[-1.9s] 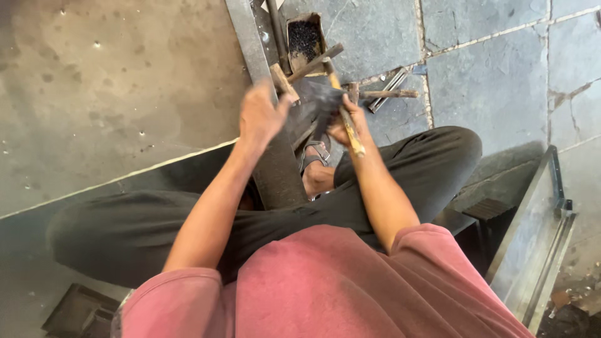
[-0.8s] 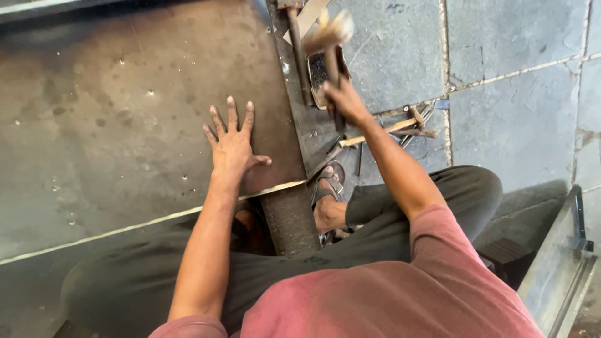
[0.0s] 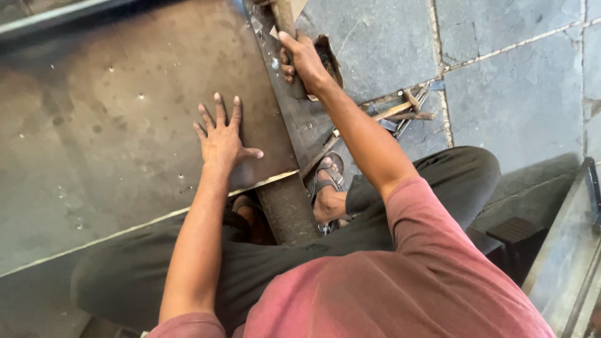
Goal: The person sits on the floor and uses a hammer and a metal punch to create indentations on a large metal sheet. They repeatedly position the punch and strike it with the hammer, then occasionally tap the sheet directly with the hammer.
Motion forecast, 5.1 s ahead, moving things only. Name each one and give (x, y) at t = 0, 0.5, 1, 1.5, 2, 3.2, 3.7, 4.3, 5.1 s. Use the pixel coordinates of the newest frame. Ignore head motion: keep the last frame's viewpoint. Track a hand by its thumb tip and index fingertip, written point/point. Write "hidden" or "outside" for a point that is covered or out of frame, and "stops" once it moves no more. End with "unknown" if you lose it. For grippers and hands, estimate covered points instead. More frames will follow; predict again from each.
wooden mallet: (284, 19) (306, 63) (310, 125) (331, 169) (386, 275) (261, 188) (240, 188) (233, 168) (211, 84)
large metal sheet: (146, 122) (144, 120) (154, 133) (160, 136) (140, 94) (150, 123) (152, 122) (152, 127) (140, 108)
left hand: (260, 158)/(235, 96) (257, 157)/(231, 95) (256, 157)/(229, 95) (258, 151)/(230, 92) (110, 186)/(111, 216) (227, 149)/(223, 145) (233, 146)/(232, 148) (240, 153)/(237, 151) (246, 153)/(253, 158)
right hand: (284, 33)/(287, 43) (295, 90)/(299, 91) (311, 140)/(316, 138) (323, 182)/(323, 184) (330, 222)/(334, 218) (311, 198)/(314, 189) (302, 183)/(307, 177) (297, 159)/(305, 159) (264, 103)/(278, 99)

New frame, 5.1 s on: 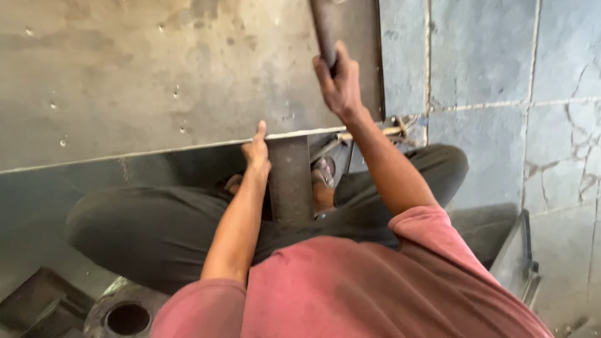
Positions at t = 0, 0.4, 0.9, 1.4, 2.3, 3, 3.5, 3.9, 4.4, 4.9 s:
wooden mallet: (322, 21) (332, 87) (311, 94) (318, 84) (318, 84) (318, 84) (318, 84) (329, 71) (328, 19) (290, 13)
large metal sheet: (193, 66) (196, 70) (198, 74) (207, 44) stops
dark metal punch: hidden hidden hidden hidden hidden (430, 110) (279, 75) (248, 15) (256, 17) (260, 31)
left hand: (264, 132)/(264, 142) (221, 133)/(224, 151) (207, 132)/(205, 155) (285, 157)/(241, 162) (292, 164)/(241, 162) (343, 130)/(338, 103) (288, 77)/(288, 77) (253, 15)/(251, 11) (263, 20)/(259, 16) (264, 28)/(262, 23)
right hand: (318, 70)/(327, 72) (336, 126)/(347, 128) (319, 129)/(328, 113) (459, 126)/(459, 129) (343, 148)/(345, 149) (427, 102)/(425, 101) (322, 101)/(332, 86) (332, 107)/(336, 103) (334, 91)/(338, 91) (318, 78)/(331, 74)

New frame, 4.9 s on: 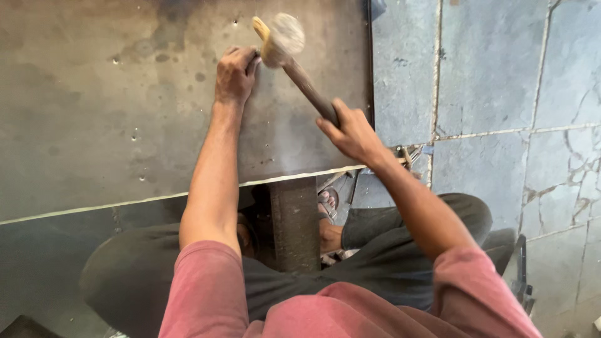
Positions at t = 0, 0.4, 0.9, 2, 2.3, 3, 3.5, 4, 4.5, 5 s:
wooden mallet: (290, 64) (307, 155) (318, 168) (335, 72) (394, 56) (325, 56) (290, 129) (360, 110) (305, 168) (370, 127)
large metal sheet: (188, 94) (188, 94) (188, 94) (188, 94) (188, 94) (188, 94) (194, 90) (240, 98) (238, 102) (244, 104)
dark metal punch: (254, 58) (238, 41) (224, 64) (260, 72) (270, 74) (259, 76) hidden hidden hidden hidden
left hand: (259, 54)/(258, 50) (249, 43)/(247, 42) (250, 67)/(228, 49) (277, 103)/(239, 64) (288, 109)/(255, 76) (280, 101)/(251, 78) (94, 167)/(123, 174) (239, 131)/(242, 135) (242, 128)/(242, 135) (244, 137)/(247, 147)
right hand: (317, 121)/(332, 116) (328, 178)/(335, 167) (346, 177)/(350, 167) (332, 113)/(343, 110) (357, 87)/(362, 87) (324, 114)/(334, 118) (304, 159)/(317, 160) (348, 162)/(350, 156) (328, 181)/(330, 172) (328, 150)/(332, 149)

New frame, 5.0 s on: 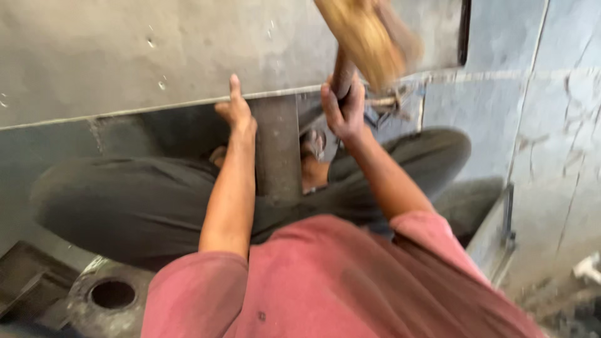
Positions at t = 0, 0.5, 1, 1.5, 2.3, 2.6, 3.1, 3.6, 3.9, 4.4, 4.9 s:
wooden mallet: (360, 47) (315, 10) outside outside (328, 134) (306, 53) (282, 87) (297, 95) (288, 63) (333, 39) outside
large metal sheet: (230, 39) (220, 36) (219, 29) (211, 30) (242, 25) (249, 30) (244, 47) (249, 48) (254, 43) (251, 33) (260, 37)
left hand: (236, 87)/(240, 99) (238, 80)/(237, 89) (240, 90)/(240, 100) (242, 90)/(239, 93) (140, 80)/(154, 107) (228, 79)/(228, 84) (228, 70)/(224, 83) (238, 86)/(232, 89) (244, 91)/(237, 94) (247, 103)/(245, 117) (249, 98)/(243, 105)
right hand: (320, 89)/(325, 88) (321, 77)/(328, 78) (310, 23)/(317, 23) (306, 7)/(313, 6) (291, 120)/(296, 107) (313, 110)/(315, 106) (306, 124)/(317, 122) (319, 124)/(329, 119) (311, 102)/(327, 98) (320, 85)/(323, 92) (308, 27)/(321, 28)

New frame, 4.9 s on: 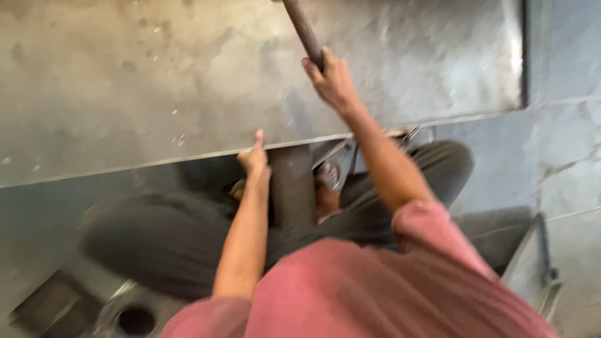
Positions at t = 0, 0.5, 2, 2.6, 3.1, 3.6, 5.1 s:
wooden mallet: (298, 19) (289, 86) (296, 126) (300, 120) (322, 162) (320, 65) (294, 30)
large metal sheet: (263, 70) (267, 64) (287, 75) (280, 75) (285, 78) (290, 75) (288, 61)
dark metal punch: hidden hidden (216, 130) (217, 130) (220, 141) (216, 131) (226, 137)
left hand: (258, 124)/(253, 130) (172, 131)/(183, 154) (209, 117)/(215, 128) (210, 122)/(207, 138) (209, 122)/(211, 130) (211, 120)/(212, 129) (219, 121)/(220, 132)
right hand: (305, 59)/(317, 59) (308, 124)/(316, 119) (317, 146)/(325, 139) (323, 148)/(329, 143) (292, 150)/(297, 139) (324, 130)/(328, 127) (310, 73)/(318, 69)

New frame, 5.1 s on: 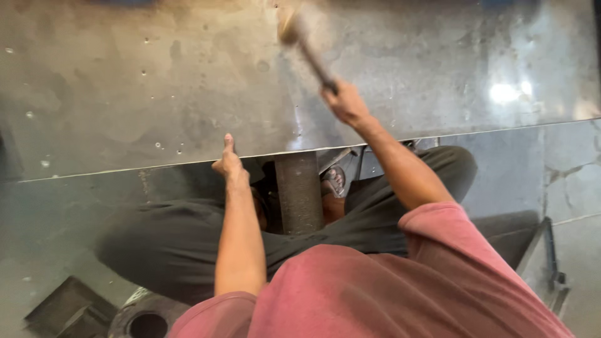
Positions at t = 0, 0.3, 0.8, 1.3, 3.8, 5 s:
wooden mallet: (302, 45) (302, 38) (348, 16) (300, 20) hidden (375, 104)
large metal sheet: (296, 75) (301, 75) (296, 72) (295, 77) hidden (263, 84)
dark metal punch: (234, 147) (231, 148) (228, 140) (232, 148) hidden (165, 138)
right hand: (317, 85)/(325, 82) (327, 60)/(334, 58) (328, 37)/(332, 46) (308, 31)/(320, 29) unknown

